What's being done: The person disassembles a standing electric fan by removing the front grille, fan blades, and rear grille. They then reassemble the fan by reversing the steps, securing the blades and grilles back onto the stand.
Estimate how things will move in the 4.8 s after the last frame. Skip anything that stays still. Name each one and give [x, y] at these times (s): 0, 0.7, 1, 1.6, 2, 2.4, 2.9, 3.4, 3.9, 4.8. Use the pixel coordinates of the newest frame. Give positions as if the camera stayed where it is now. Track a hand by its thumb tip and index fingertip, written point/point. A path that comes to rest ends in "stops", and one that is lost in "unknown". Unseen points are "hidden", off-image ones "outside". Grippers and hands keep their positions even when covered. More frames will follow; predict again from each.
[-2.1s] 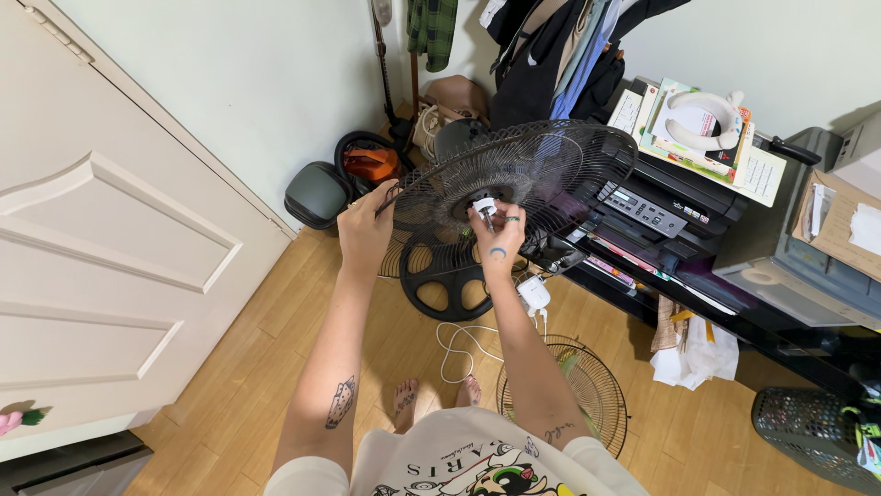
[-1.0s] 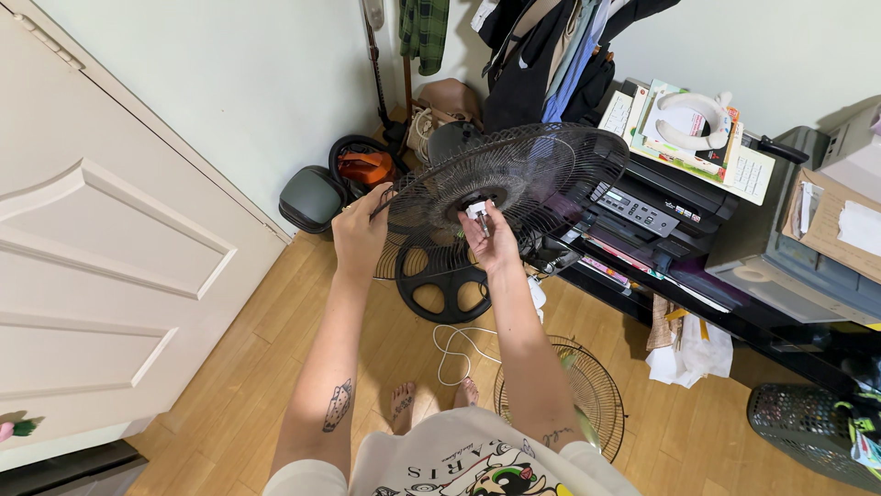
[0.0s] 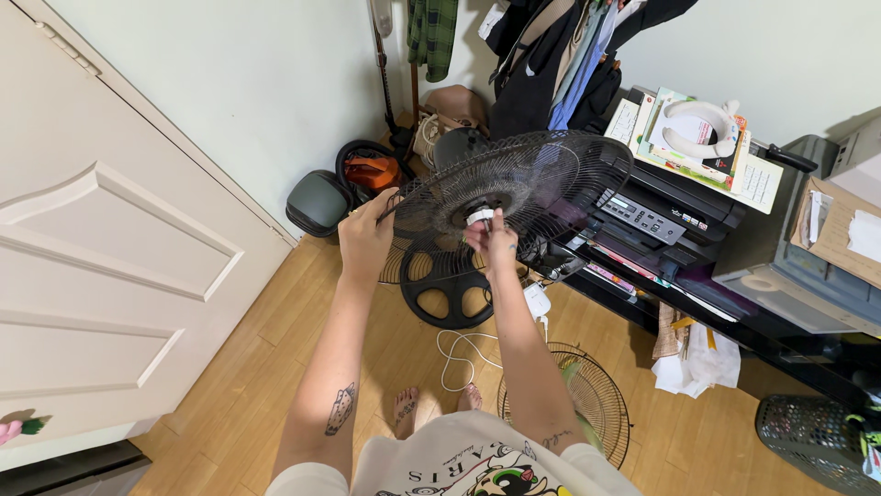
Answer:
right hand: [500, 209]/[482, 224] [494, 207]/[497, 214] [474, 215]/[495, 216] [480, 214]/[489, 219] [499, 210]/[473, 224] [506, 209]/[489, 221] [499, 219]/[499, 224] [499, 231]/[507, 216] [471, 222]/[496, 213] [504, 215]/[486, 230]

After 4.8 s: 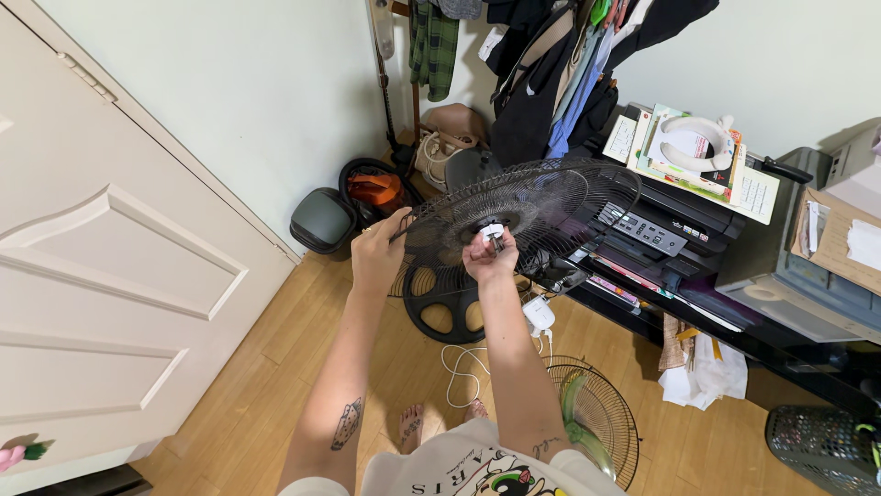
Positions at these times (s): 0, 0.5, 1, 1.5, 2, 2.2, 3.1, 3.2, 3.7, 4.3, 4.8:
green three-blade fan propeller: [573, 420] [573, 420] [573, 420] [573, 420] [573, 420] [573, 420] [573, 420] [573, 420] [570, 422] [622, 404] [570, 357]
black blade cap knob: hidden hidden hidden [569, 438] [569, 438] [569, 438] [569, 438] [569, 438] [570, 446] [617, 445] [640, 399]
left hand: [411, 220]/[407, 208] [406, 223]/[402, 209] [407, 223]/[403, 212] [403, 227]/[397, 208] [469, 283]/[445, 260] [563, 366]/[569, 338] [553, 431]/[559, 414] [558, 431]/[566, 410] [565, 432]/[573, 413] [616, 418]/[620, 390] [575, 380]/[550, 351]
right hand: [508, 228]/[492, 242] [486, 228]/[497, 236] [503, 222]/[494, 237] [503, 226]/[495, 235] [514, 286]/[516, 278] [547, 353]/[547, 345] [574, 455]/[579, 453] [568, 455]/[576, 451] [561, 448]/[572, 448] [613, 447]/[613, 448] [631, 408]/[639, 405]

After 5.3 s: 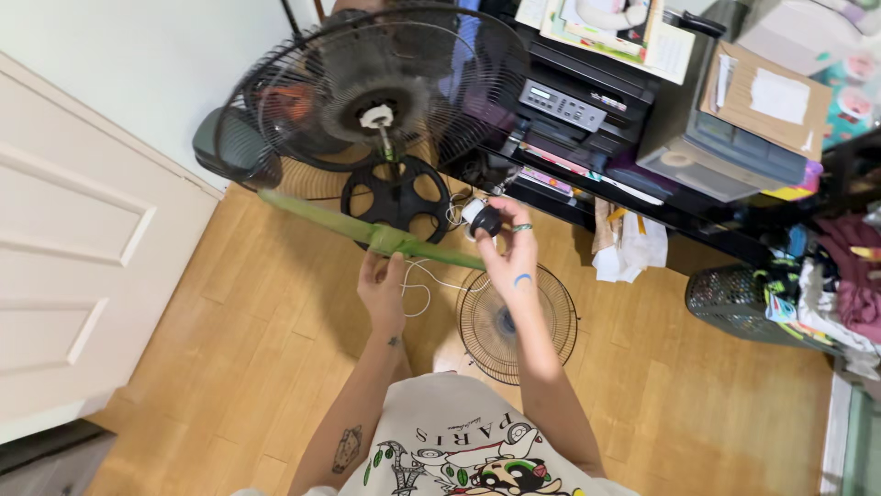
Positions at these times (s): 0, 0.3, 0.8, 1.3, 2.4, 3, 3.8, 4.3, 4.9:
green three-blade fan propeller: [385, 241] [389, 222] [393, 211] [389, 199] [373, 182] [386, 168] [383, 159] [382, 159] [376, 161]
black blade cap knob: [486, 222] [454, 210] [434, 189] [425, 189] hidden [430, 182] [413, 181] [399, 205] [395, 205]
black fan head with rear wire grille: [372, 103] [372, 103] [372, 103] [372, 103] [372, 103] [372, 103] [372, 103] [372, 103] [353, 122]
left hand: [399, 259]/[381, 246] [400, 240]/[375, 227] [409, 235]/[379, 213] [408, 222]/[384, 206] [396, 189]/[369, 199] [380, 177]/[376, 173] [378, 169]/[383, 169] [335, 68]/[296, 33] [339, 79]/[311, 74]
right hand: [478, 233]/[493, 205] [452, 222]/[459, 191] [439, 206]/[433, 177] [434, 199]/[416, 186] [390, 157]/[376, 161] [424, 199]/[419, 169] [387, 176]/[397, 183] [389, 170]/[397, 180] [398, 162]/[392, 181]

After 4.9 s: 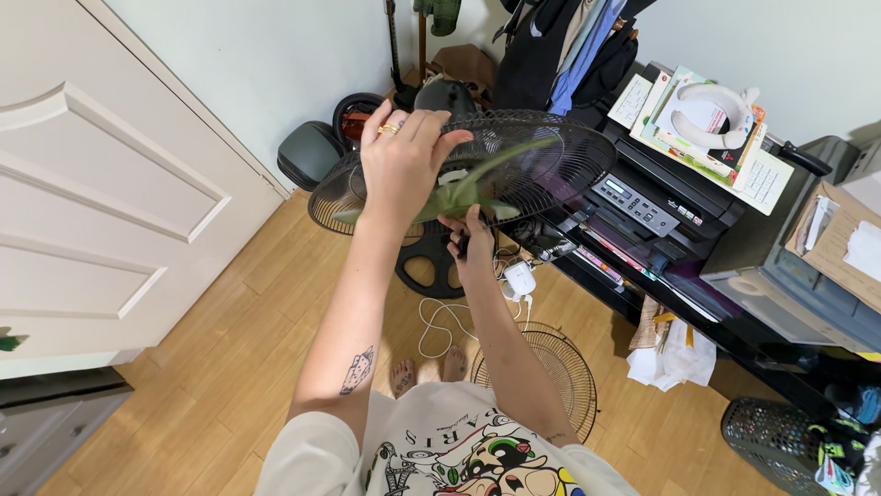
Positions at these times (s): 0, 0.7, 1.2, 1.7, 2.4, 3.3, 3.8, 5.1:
black blade cap knob: [461, 244] [464, 249] [466, 251] [468, 250] [470, 247] [466, 227] stops
left hand: [467, 130]/[442, 119] [408, 220]/[412, 196] [409, 233]/[381, 208] [381, 231]/[340, 218] [447, 200]/[453, 207] [446, 209]/[449, 220] [454, 205]/[457, 219] [457, 207]/[456, 224]
right hand: [476, 204]/[464, 220] [485, 214]/[454, 225] [477, 217]/[457, 222] [464, 203]/[477, 212] [478, 235]/[475, 219] [454, 233]/[476, 225] [458, 230]/[476, 225] [479, 225]/[473, 231]

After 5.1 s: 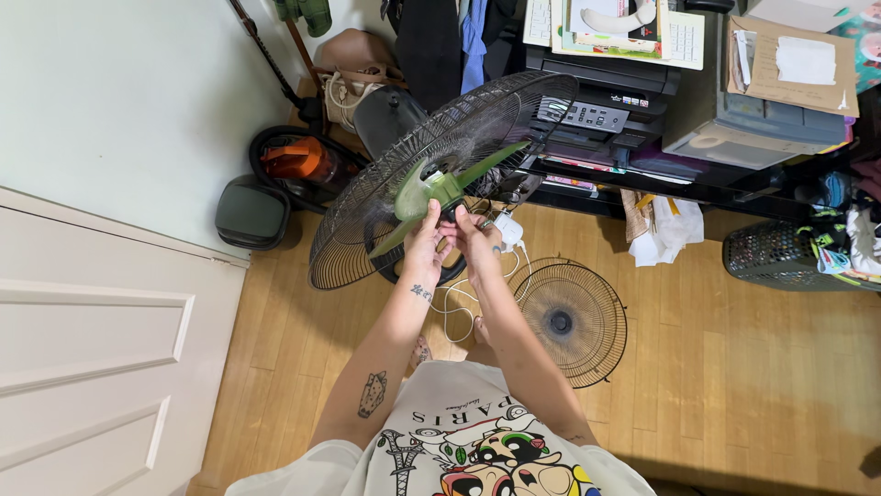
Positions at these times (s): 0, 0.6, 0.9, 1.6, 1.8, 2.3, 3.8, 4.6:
right hand: [462, 209]/[459, 217] [448, 222]/[463, 211] [453, 214]/[462, 214] [469, 202]/[456, 229] [449, 225]/[470, 215] [458, 214]/[457, 224] [440, 224]/[454, 217] [452, 215]/[444, 230]

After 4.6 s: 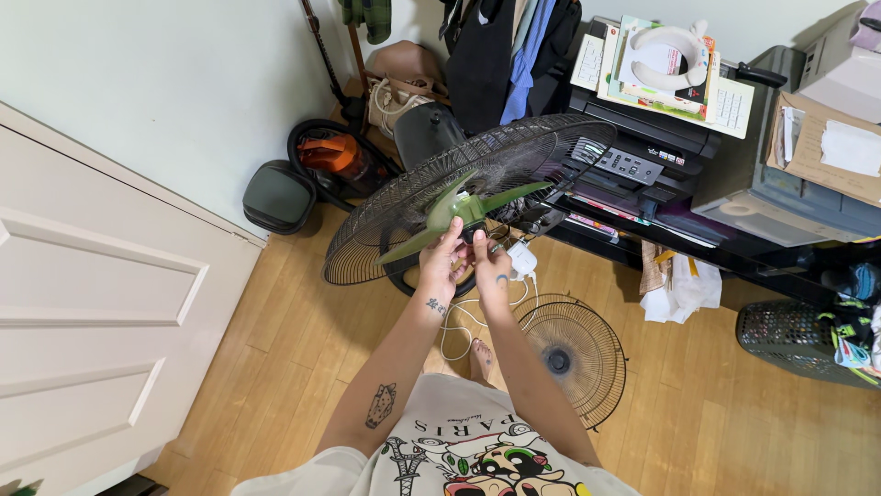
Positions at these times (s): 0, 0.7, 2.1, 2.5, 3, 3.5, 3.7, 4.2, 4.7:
right hand: [479, 234]/[469, 247] [475, 236]/[478, 241] [480, 242]/[484, 244] [467, 242]/[482, 239] [476, 242]/[491, 237] [486, 238]/[475, 247] [468, 240]/[477, 239] [480, 237]/[479, 242] [461, 244]/[481, 237]

